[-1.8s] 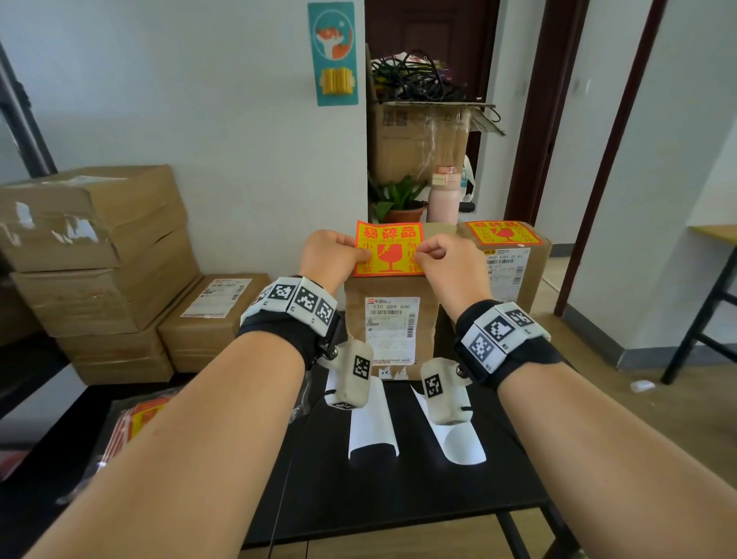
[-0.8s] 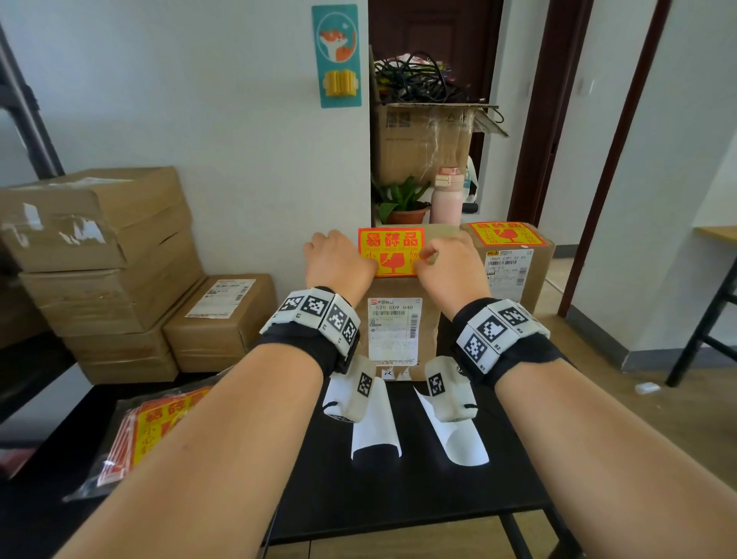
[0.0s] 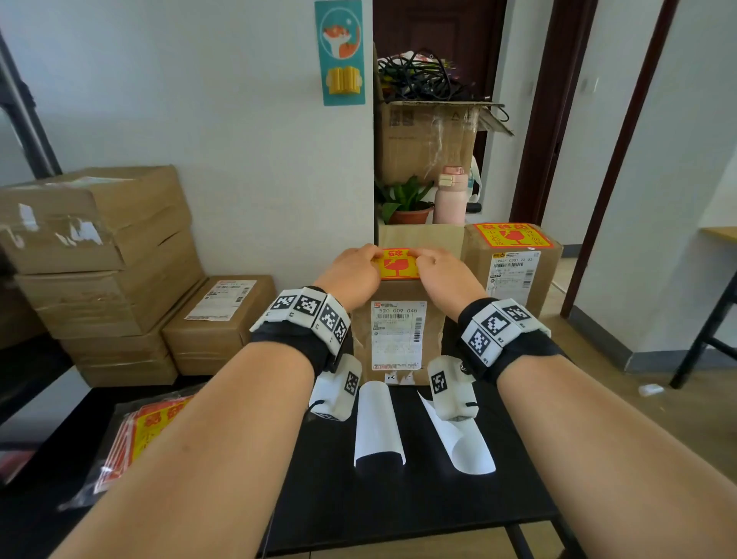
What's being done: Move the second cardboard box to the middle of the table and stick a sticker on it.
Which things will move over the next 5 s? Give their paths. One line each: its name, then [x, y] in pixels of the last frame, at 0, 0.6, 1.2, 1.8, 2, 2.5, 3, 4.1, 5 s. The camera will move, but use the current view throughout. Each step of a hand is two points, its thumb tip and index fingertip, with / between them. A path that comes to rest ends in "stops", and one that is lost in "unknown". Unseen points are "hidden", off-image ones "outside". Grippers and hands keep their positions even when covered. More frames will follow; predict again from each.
cardboard box with red-logo shipping label: [398, 326] [398, 326] [398, 326] [398, 326] [398, 326] [398, 325] [412, 316] [429, 287] [433, 291]
yellow and red fragile sticker: [397, 264] [399, 264] [405, 264] [405, 263] [406, 263] [401, 263] [409, 256] [430, 237] [432, 236]
left hand: [375, 261]/[384, 254] [397, 264]/[393, 260] [396, 266]/[394, 249] [372, 276]/[405, 261] [367, 276]/[404, 260] [356, 266]/[381, 266] [375, 261]/[376, 257] [414, 263]/[414, 232] [74, 227]/[81, 204]
right hand: [421, 254]/[404, 249] [419, 255]/[403, 250] [421, 257]/[402, 252] [438, 268]/[407, 266] [444, 272]/[414, 265] [448, 266]/[431, 263] [455, 274]/[453, 265] [463, 266]/[462, 240] [237, 239]/[231, 225]

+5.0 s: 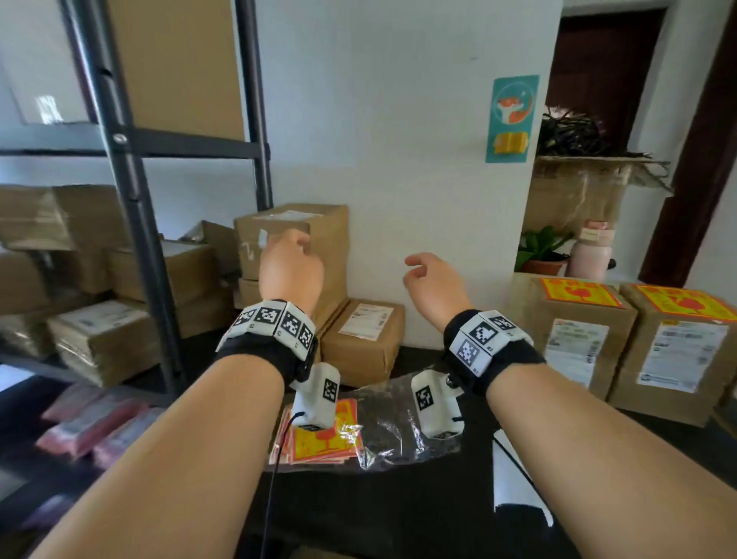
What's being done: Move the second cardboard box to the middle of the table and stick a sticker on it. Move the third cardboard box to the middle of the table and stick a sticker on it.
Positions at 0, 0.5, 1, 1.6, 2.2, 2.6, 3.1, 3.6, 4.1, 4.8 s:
cardboard box with yellow-logo label and torn white patches: [302, 236] [294, 239] [306, 232] [469, 236] [518, 290] [502, 343] [545, 343] [566, 330] [596, 335] [591, 387]
left hand: [303, 252]/[307, 235] [265, 234]/[232, 214] [264, 221]/[253, 226] [421, 252]/[418, 244] [520, 277]/[512, 224] [552, 350]/[577, 296] [571, 319]/[569, 216] [564, 306]/[530, 291] [580, 331]/[549, 290] [574, 387]/[553, 359]
right hand: [412, 274]/[405, 261] [321, 232]/[327, 234] [333, 224]/[339, 237] [480, 263]/[490, 271] [582, 284]/[624, 251] [548, 374]/[542, 268] [585, 371]/[594, 276] [613, 330]/[622, 298] [646, 347]/[653, 316] [628, 408]/[641, 368]

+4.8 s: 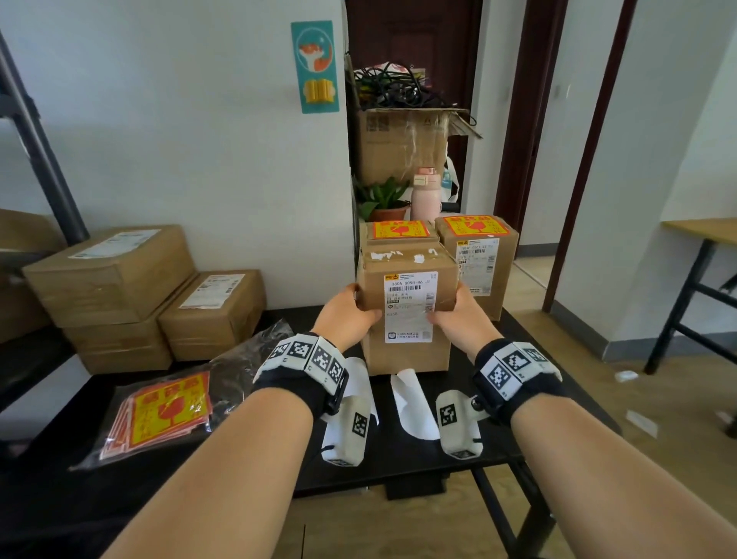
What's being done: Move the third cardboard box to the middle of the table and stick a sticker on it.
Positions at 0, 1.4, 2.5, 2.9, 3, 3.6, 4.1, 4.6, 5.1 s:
cardboard box with yellow-logo label and torn white patches: [407, 305] [426, 306] stops
yellow and red fragile sticker: [169, 409] [169, 409] [169, 409] [157, 414] [161, 410] [225, 374] [286, 297] [301, 307] [282, 328]
clear plastic bag of fragile stickers: [190, 400] [190, 400] [163, 415] [156, 416] [161, 414] [188, 407] [119, 428] stops
left hand: [384, 307]/[372, 288] [201, 344]/[218, 331] unknown
right hand: [425, 315]/[436, 281] [310, 291]/[308, 271] [228, 396]/[219, 396] [201, 403]/[203, 404] [205, 402]/[201, 405] [265, 336]/[266, 348] [344, 276]/[335, 271] [350, 273]/[343, 262] [291, 312]/[288, 310]

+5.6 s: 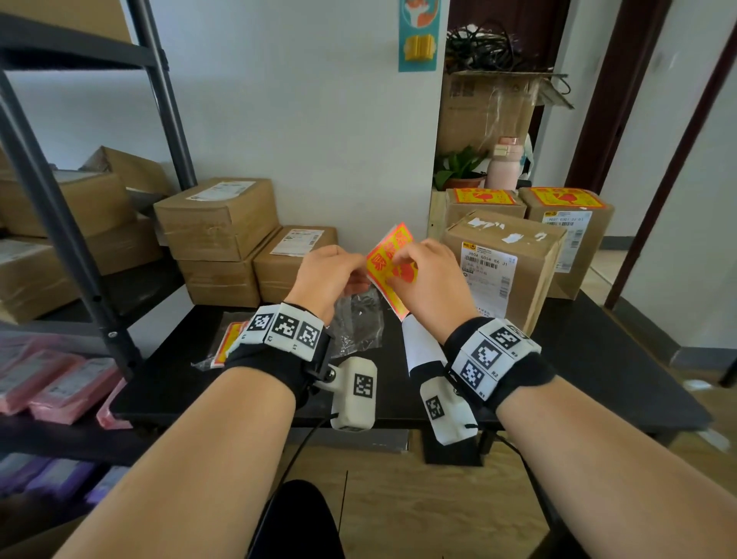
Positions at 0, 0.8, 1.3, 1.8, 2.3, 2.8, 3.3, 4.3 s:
yellow and red fragile sticker: [390, 266] [382, 261] [384, 257] [385, 267] [404, 265] [428, 228] stops
white sticker backing paper: hidden [369, 247] [380, 246] [383, 267] [397, 260] [377, 253] [403, 296] [424, 287]
left hand: [368, 269]/[358, 264] [385, 260]/[388, 259] [396, 259]/[401, 256] [409, 254]/[409, 256] [389, 255]/[394, 263] [339, 264]/[349, 258] [374, 310]/[377, 288] [417, 246]/[410, 241]
right hand: [385, 277]/[394, 264] [403, 261]/[399, 255] [400, 262]/[402, 262] [408, 260]/[404, 262] [419, 257]/[414, 262] [467, 231]/[460, 227] [469, 226]/[461, 223] [437, 232]/[436, 250]

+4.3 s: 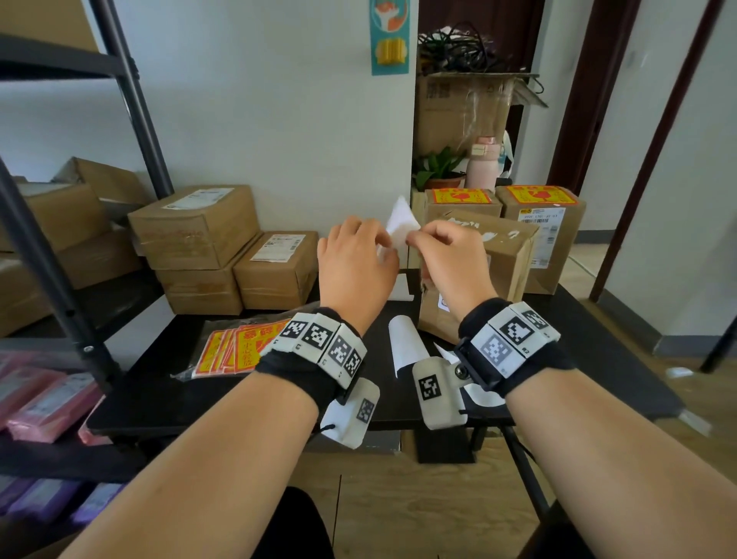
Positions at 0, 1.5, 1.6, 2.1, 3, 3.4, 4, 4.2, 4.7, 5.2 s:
yellow and red fragile sticker: [401, 226] [491, 194] [489, 192] [479, 199] [471, 212] [472, 216] [468, 228] [468, 228] [472, 228] [475, 225]
left hand: [392, 248]/[385, 243] [437, 222]/[437, 223] [438, 222]/[441, 230] [453, 192]/[447, 213] [448, 208]/[440, 231] [447, 215]/[441, 224] [449, 230]/[466, 215] [451, 223]/[466, 216] [457, 224]/[447, 216] [453, 218]/[457, 219]
right hand: [411, 234]/[411, 251] [522, 196]/[514, 207] [521, 194]/[514, 211] [506, 194]/[510, 217] [491, 213]/[499, 232] [490, 219]/[504, 231] [489, 218]/[479, 222] [488, 217]/[476, 215] [492, 218]/[485, 217] [479, 221]/[484, 214]

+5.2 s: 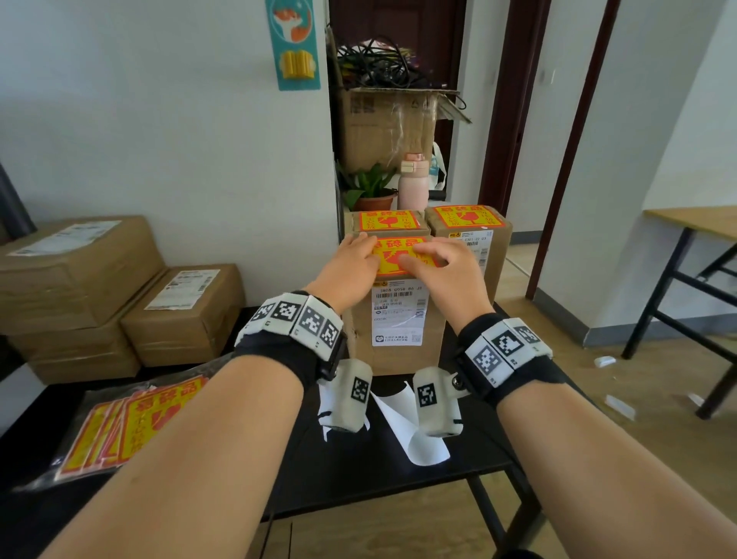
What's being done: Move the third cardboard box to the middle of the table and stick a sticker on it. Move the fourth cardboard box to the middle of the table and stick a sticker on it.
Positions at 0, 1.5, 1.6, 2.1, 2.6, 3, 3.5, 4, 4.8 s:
cardboard box with yellow-logo label and torn white patches: [397, 310] [488, 295] [489, 294] [482, 289] stops
yellow and red fragile sticker: [402, 256] [494, 244] [494, 243] [488, 242] stops
small cardboard box with white shipping label: [184, 311] [184, 311] [184, 311] [184, 311] [184, 311] [184, 311] [187, 312] [191, 282] [356, 268]
left hand: [376, 252]/[383, 251] [467, 250]/[466, 261] [470, 249]/[465, 254] [426, 231]/[432, 236] [219, 284]/[231, 273] [130, 314]/[140, 312] [137, 319]/[136, 319] [151, 294]/[149, 294] [325, 286]/[331, 291]
right hand: [403, 255]/[410, 245] [525, 245]/[530, 251] [526, 246]/[534, 249] [514, 206]/[526, 178] [298, 246]/[311, 227] [205, 284]/[230, 280] [191, 304]/[210, 314] [215, 294]/[223, 296] [385, 291]/[399, 269]

